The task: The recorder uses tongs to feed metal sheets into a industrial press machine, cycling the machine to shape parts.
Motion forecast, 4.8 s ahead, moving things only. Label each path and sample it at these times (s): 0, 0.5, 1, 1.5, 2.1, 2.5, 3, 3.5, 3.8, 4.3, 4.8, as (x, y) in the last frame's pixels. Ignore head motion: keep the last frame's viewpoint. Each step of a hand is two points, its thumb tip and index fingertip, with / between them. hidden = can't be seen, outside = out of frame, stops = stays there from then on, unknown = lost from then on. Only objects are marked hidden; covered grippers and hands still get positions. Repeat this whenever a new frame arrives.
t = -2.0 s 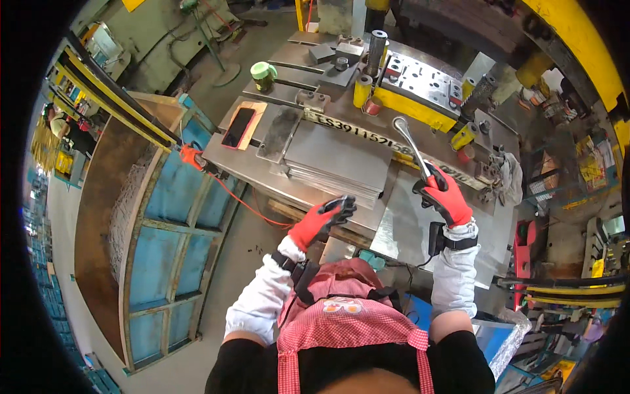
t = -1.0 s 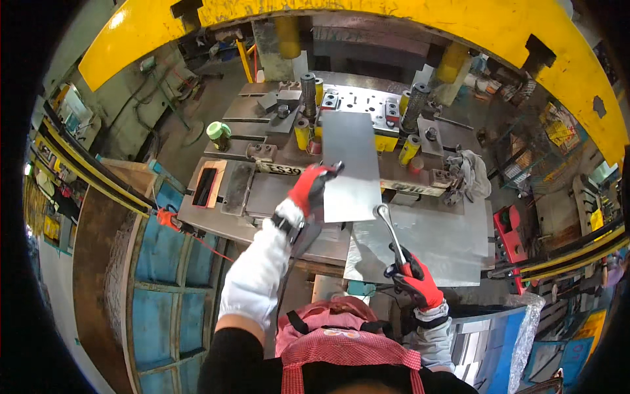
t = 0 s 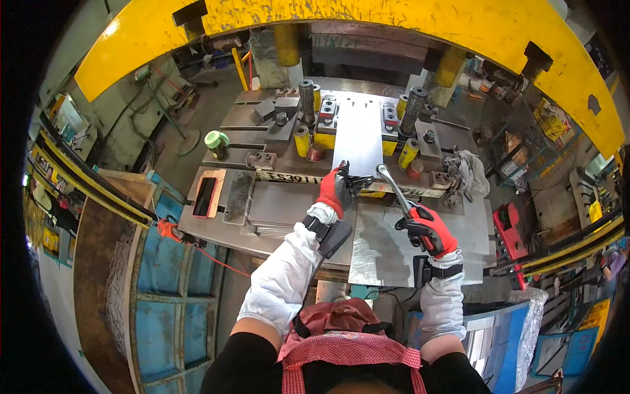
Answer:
metal tongs with round tip: (400, 195) (447, 244) (447, 242) (448, 239) (449, 241) (449, 239) (451, 241) (449, 241) (451, 239) (379, 126) (434, 225)
small stamped metal part: hidden hidden hidden hidden hidden hidden hidden hidden hidden (361, 103) (415, 191)
right hand: (410, 222)/(410, 220) (436, 251)/(440, 245) (432, 251)/(441, 245) (435, 250)/(440, 247) (434, 251)/(442, 245) (435, 250)/(439, 247) (432, 249)/(439, 244) (432, 249)/(441, 244) (435, 250)/(440, 247) (381, 150)/(379, 145) (430, 251)/(430, 231)

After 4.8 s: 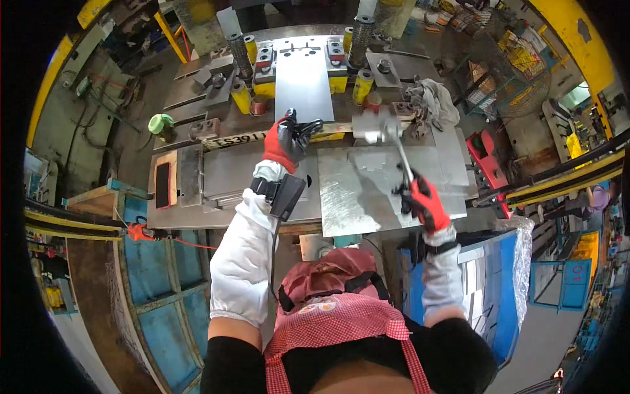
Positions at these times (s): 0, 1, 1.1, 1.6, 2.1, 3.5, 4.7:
metal tongs with round tip: (404, 161) (393, 191) (410, 195) (415, 195) (415, 189) stops
rectangular steel sheet: (302, 87) (286, 70) (315, 65) (311, 64) (302, 65) stops
left hand: (289, 113)/(301, 112) (296, 90)/(307, 93) (300, 84)/(310, 86) (302, 85)/(312, 82) (289, 124)/(291, 111) (248, 229)/(239, 213) (249, 230)/(241, 215)
right hand: (404, 190)/(401, 168) (398, 218)/(399, 208) (403, 220)/(404, 210) (409, 218)/(408, 213) (401, 202)/(403, 206) (398, 198)/(403, 198) (398, 200)/(401, 200)

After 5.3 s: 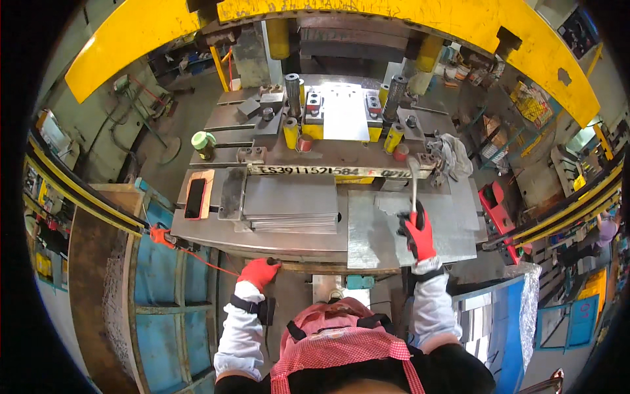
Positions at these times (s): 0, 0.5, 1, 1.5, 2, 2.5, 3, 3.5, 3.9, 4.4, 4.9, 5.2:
metal tongs with round tip: (414, 194) (380, 115) (396, 226) (391, 205) (390, 160) (365, 119) (434, 211) (441, 227) stops
rectangular steel sheet: (345, 113) (345, 113) (323, 112) (338, 187) (365, 163) (347, 119) (342, 123) (342, 124) (347, 123) stops
left hand: (277, 262)/(272, 256) (338, 159)/(345, 160) (338, 133)/(348, 137) (310, 161)/(306, 154) (299, 141)/(325, 147) (331, 154)/(352, 152) stops
right hand: (403, 221)/(413, 202) (375, 137)/(374, 128) (404, 250)/(405, 236) (405, 230)/(409, 198) (396, 188)/(391, 177) (364, 135)/(364, 135) (422, 226)/(429, 217) (430, 235)/(426, 243) (430, 236)/(428, 241) (428, 236)/(426, 240) (427, 235)/(427, 237) (427, 237)/(429, 235)

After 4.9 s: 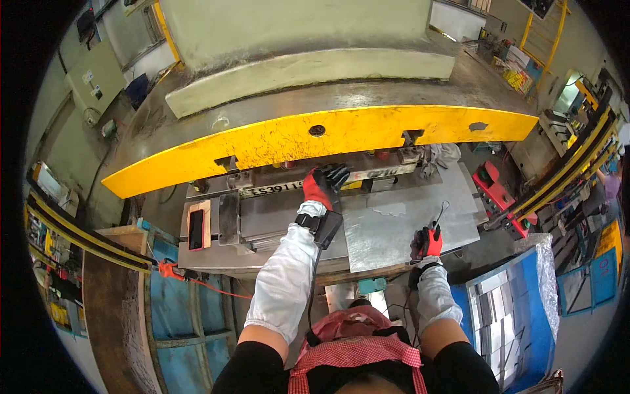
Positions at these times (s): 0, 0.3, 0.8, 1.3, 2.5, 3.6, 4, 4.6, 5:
metal tongs with round tip: (440, 216) (442, 216) (433, 203) (341, 138) (342, 196) (384, 198) (362, 184) (410, 195) (436, 215)
rectangular steel sheet: (327, 132) (328, 131) (329, 134) (316, 171) hidden hidden hidden hidden hidden
rectangular steel sheet: (280, 214) (280, 214) (280, 214) (280, 214) (280, 214) (336, 145) (323, 132) stops
small stamped metal part: hidden hidden (325, 107) (315, 125) hidden hidden hidden hidden hidden
left hand: (318, 163)/(334, 163) (320, 162)/(338, 160) (317, 163)/(330, 162) (306, 219)/(310, 211) (294, 277)/(298, 272) (324, 166)/(328, 164) (309, 165)/(322, 161) (318, 161)/(331, 164) (316, 162)/(332, 163)
right hand: (428, 228)/(428, 230) (428, 229)/(431, 228) (418, 219)/(420, 213) (353, 163)/(351, 161) (361, 212)/(357, 206) (398, 228)/(388, 214) (374, 208)/(367, 197) (407, 218)/(408, 204) (426, 228)/(429, 221)

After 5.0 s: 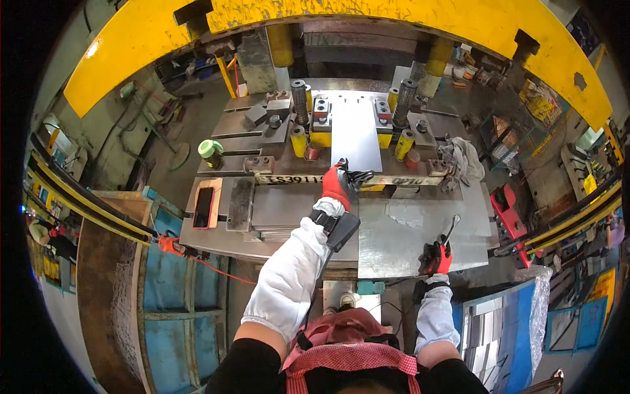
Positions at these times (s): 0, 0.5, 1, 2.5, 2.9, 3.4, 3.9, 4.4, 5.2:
metal tongs with round tip: (450, 231) (451, 232) (449, 231) (415, 179) (383, 117) (423, 235) (439, 241) (443, 239) (445, 240)
rectangular steel sheet: (354, 133) (356, 133) (354, 133) (354, 134) (360, 141) (360, 135) (362, 123) (353, 122) (353, 122)
left hand: (340, 158)/(355, 162) (342, 158)/(356, 159) (339, 156)/(352, 155) (343, 158)/(353, 162) (344, 159)/(357, 165) (347, 157)/(358, 159) (348, 139)/(356, 140) (303, 247)/(297, 231) (289, 266)/(284, 249)
right hand: (438, 243)/(442, 236) (439, 243)/(443, 236) (438, 243)/(440, 237) (409, 209)/(413, 191) (383, 132)/(381, 131) (422, 252)/(420, 246) (430, 259)/(429, 257) (435, 254)/(434, 245) (437, 252)/(436, 245)

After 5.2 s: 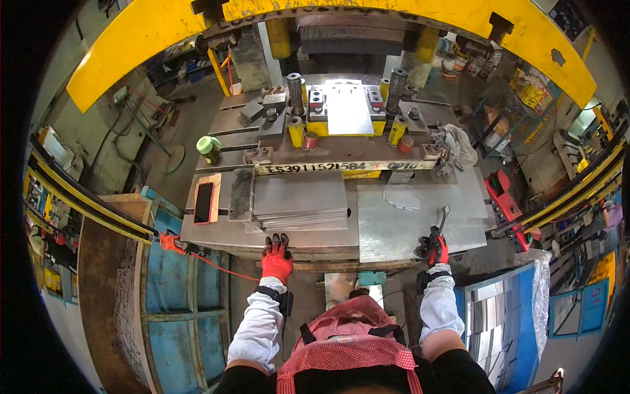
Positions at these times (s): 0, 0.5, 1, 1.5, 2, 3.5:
metal tongs with round tip: (442, 223) (441, 222) (441, 223) (441, 221) (368, 105) (381, 174)
rectangular steel sheet: (348, 110) (348, 110) (348, 110) (348, 110) (348, 110) (355, 179)
left hand: (290, 257)/(284, 241) (288, 257)/(282, 239) (287, 254)/(281, 242) (289, 256)/(282, 243) (343, 184)/(341, 180) (299, 125)/(325, 129)
right hand: (435, 235)/(434, 229) (432, 235)/(432, 230) (432, 235)/(433, 228) (431, 234)/(433, 228) (374, 127)/(375, 127) (399, 206)/(390, 183)

